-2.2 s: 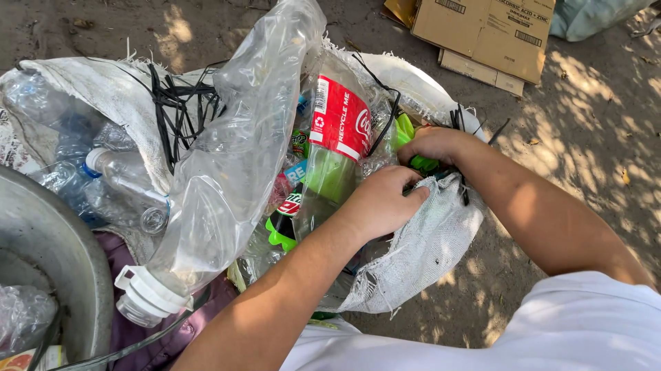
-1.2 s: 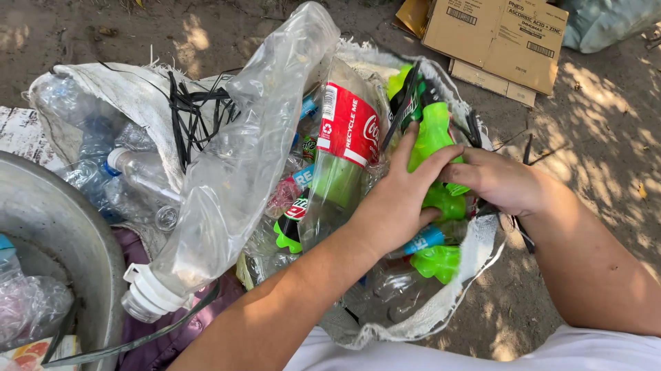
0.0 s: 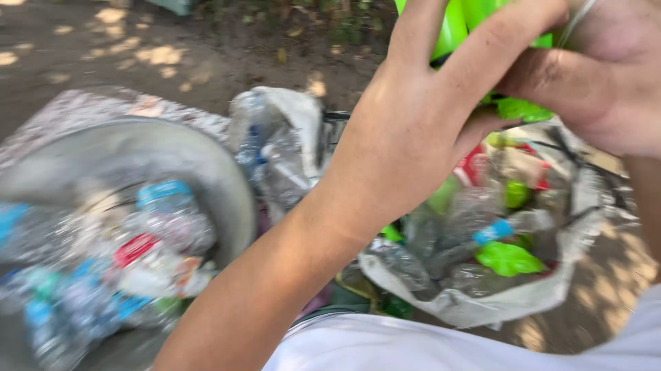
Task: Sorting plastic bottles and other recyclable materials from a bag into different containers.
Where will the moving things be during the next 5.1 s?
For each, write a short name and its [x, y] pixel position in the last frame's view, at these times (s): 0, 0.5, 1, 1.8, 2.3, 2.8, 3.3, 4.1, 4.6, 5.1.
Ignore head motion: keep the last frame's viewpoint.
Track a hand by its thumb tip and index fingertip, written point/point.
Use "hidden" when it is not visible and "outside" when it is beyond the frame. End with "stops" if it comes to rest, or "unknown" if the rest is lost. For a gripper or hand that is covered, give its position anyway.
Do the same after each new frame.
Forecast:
white woven sack: [496, 283] [496, 283] [496, 283] [496, 283] [496, 283] [496, 283] [524, 257] [547, 272] stops
bunch of green Mountain Dew bottles: [480, 41] [184, 86] [124, 186] [193, 165] stops
green Mountain Dew bottle: [508, 259] [508, 259] [508, 259] [508, 259] [508, 259] [508, 259] [508, 259] [560, 212] [606, 176] [413, 104]
left hand: [512, 123]/[552, 7] [195, 159]/[80, 105] [157, 220]/[132, 206] [192, 235]/[175, 212] [316, 179]/[310, 144] [530, 171]/[530, 153] [562, 165]/[529, 155] [557, 154]/[565, 140] [583, 184]/[582, 130] [417, 165]/[387, 116]
right hand: [498, 71]/[474, 49] [151, 128]/[157, 129] [152, 217]/[142, 188] [264, 188]/[242, 160] [472, 167]/[458, 144] [549, 172]/[539, 160] [572, 155]/[587, 133] [566, 197]/[568, 187] [616, 168]/[601, 136] unknown

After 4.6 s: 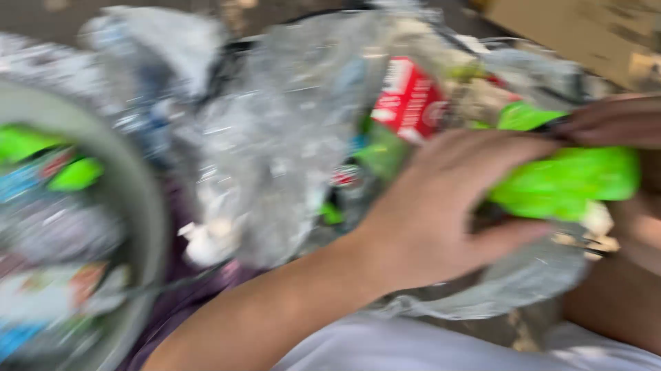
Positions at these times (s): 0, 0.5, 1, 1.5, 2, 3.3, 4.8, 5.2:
large Coca-Cola bottle: [398, 124] [398, 124] [398, 124] [398, 124] [398, 124] hidden [432, 84] [406, 102]
green Mountain Dew bottle: [558, 170] [280, 102] [49, 269] [116, 270] stops
clear bottle with dark blue label: hidden [405, 242] [405, 242] [405, 242] [441, 202] [39, 251] [102, 204] [102, 204]
crushed clear bottles with blue and pink labels: hidden hidden hidden hidden [474, 152] hidden [458, 139] [460, 156]
left hand: [544, 233]/[545, 143] [273, 260]/[147, 211] [47, 316]/outside [289, 282]/[289, 253] [442, 213]/[425, 163] outside [410, 177]/[414, 164] [423, 192]/[409, 173]

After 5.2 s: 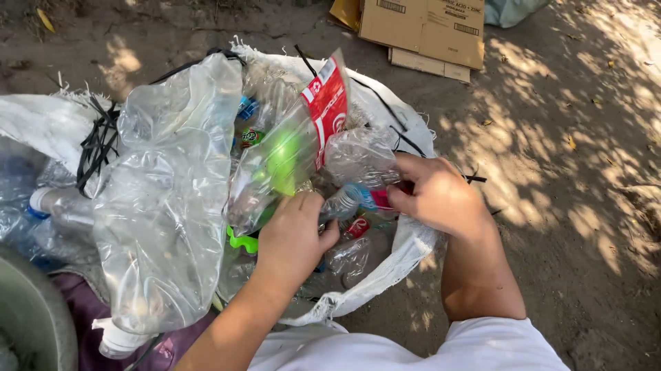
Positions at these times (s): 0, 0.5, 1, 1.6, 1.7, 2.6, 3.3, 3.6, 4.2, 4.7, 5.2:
large Coca-Cola bottle: [299, 139] [299, 139] [299, 139] [299, 139] [299, 139] [299, 139] [347, 153] [336, 157] [319, 167] stops
crushed clear bottles with blue and pink labels: [362, 180] [319, 145] [107, 191] outside outside stops
clear bottle with blue and white label: hidden hidden hidden hidden hidden hidden [384, 168] [390, 172] [404, 180] [403, 206] hidden
left hand: [337, 222]/[320, 207] [336, 231]/[301, 171] unknown
right hand: [384, 193]/[384, 178] [349, 218]/[353, 147] outside outside outside [401, 203]/[404, 201] [383, 180]/[394, 165] [374, 192]/[384, 171] [406, 196]/[411, 164] [410, 213]/[414, 156] [32, 269]/outside

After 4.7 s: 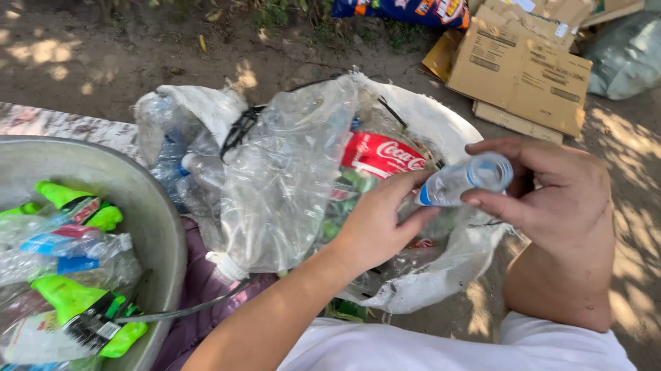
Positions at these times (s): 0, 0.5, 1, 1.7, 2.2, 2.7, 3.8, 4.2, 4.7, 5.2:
clear bottle with blue and white label: [465, 180] outside outside hidden hidden hidden outside outside hidden hidden
small clear Coca-Cola bottle: hidden hidden hidden hidden [448, 161] [444, 144] [62, 228] outside [82, 340] [82, 340]
left hand: [435, 218]/[432, 170] [163, 184]/[104, 133] outside [400, 212]/[414, 202] [462, 198]/[440, 179] [446, 160]/[434, 143] outside outside [238, 263]/[252, 240] [395, 245]/[407, 233]
right hand: [469, 203]/[483, 151] [188, 170]/[139, 90] [11, 259]/[33, 225] [440, 202]/[439, 196] [456, 169]/[473, 173] [435, 150]/[454, 127] [30, 316]/[35, 261] outside [362, 231]/[337, 205] [439, 254]/[424, 246]

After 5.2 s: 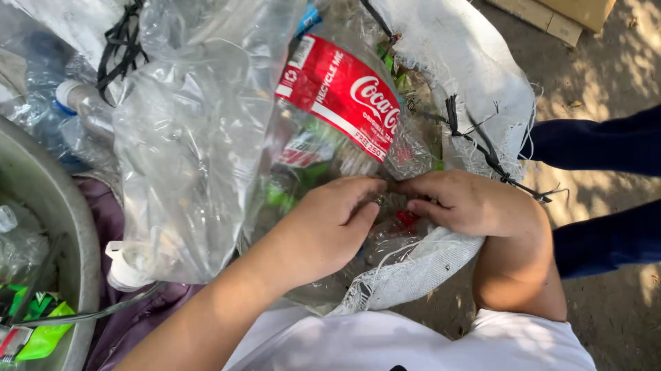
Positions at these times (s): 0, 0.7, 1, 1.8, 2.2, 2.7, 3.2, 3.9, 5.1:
white woven sack: [434, 253] [450, 222] [436, 233] stops
clear water bottle with light blue label: hidden [422, 111] [422, 111] [435, 110] [443, 120] [478, 100] [359, 162] [330, 180] outside
small clear Coca-Cola bottle: hidden hidden hidden [397, 169] [397, 169] [397, 169] [397, 169] [460, 161] outside
left hand: [371, 209]/[384, 191] [381, 216]/[388, 186] [373, 215]/[382, 185] [342, 202]/[347, 168] [340, 200]/[350, 152] [371, 202]/[356, 152] [355, 197]/[333, 137] [337, 209]/[311, 153] outside
right hand: [416, 208]/[400, 198] [464, 156]/[461, 154] [438, 150]/[438, 129] [458, 130]/[460, 114] [477, 133]/[479, 114] [511, 154]/[525, 120] [437, 160]/[421, 140] [493, 190]/[491, 117] outside

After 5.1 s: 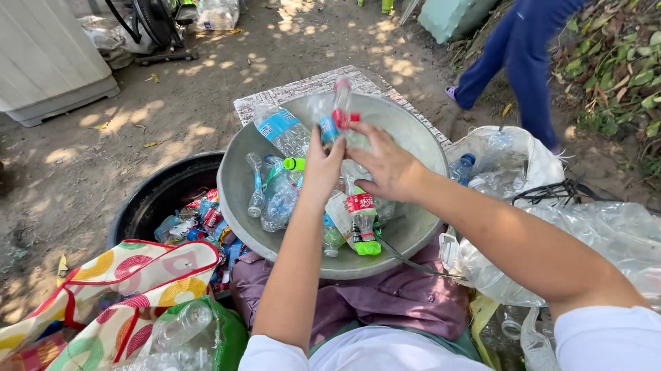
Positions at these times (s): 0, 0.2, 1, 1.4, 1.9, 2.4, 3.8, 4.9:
white woven sack: [537, 340] [537, 340] [537, 340] [537, 340] outside outside outside outside
clear water bottle with light blue label: [325, 122] [333, 163] stops
small clear Coca-Cola bottle: [344, 106] [395, 204] stops
left hand: [348, 141]/[319, 126] [342, 156]/[323, 143] [617, 265]/[643, 226] outside outside outside outside [642, 285]/[657, 277]
right hand: [359, 183]/[347, 153] [377, 186]/[368, 155] outside outside outside outside outside outside

